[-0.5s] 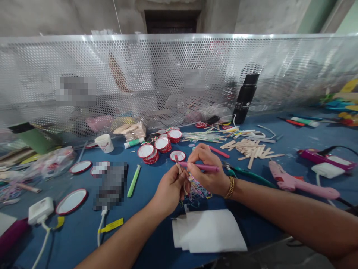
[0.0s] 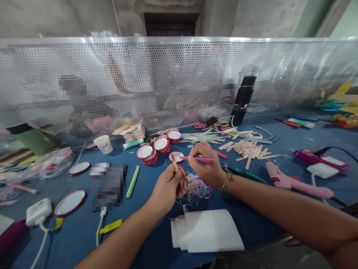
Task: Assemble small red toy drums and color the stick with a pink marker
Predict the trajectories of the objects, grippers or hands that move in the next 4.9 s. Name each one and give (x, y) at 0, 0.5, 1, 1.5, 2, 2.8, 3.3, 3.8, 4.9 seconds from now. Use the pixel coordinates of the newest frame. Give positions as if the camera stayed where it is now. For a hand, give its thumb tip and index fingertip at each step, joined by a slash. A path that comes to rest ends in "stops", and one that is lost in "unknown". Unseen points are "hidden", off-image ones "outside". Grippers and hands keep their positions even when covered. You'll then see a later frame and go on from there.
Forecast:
pink marker: (199, 160) (198, 166) (198, 161) (196, 166) (196, 166) (196, 166) (195, 161) (198, 161) (200, 159)
right hand: (191, 157)/(195, 163) (189, 162)/(193, 169) (190, 158)/(193, 164) (188, 162)/(191, 168) (188, 162)/(192, 169) (187, 162)/(191, 168) (186, 159)/(183, 158) (187, 157)/(191, 163) (189, 155)/(194, 161)

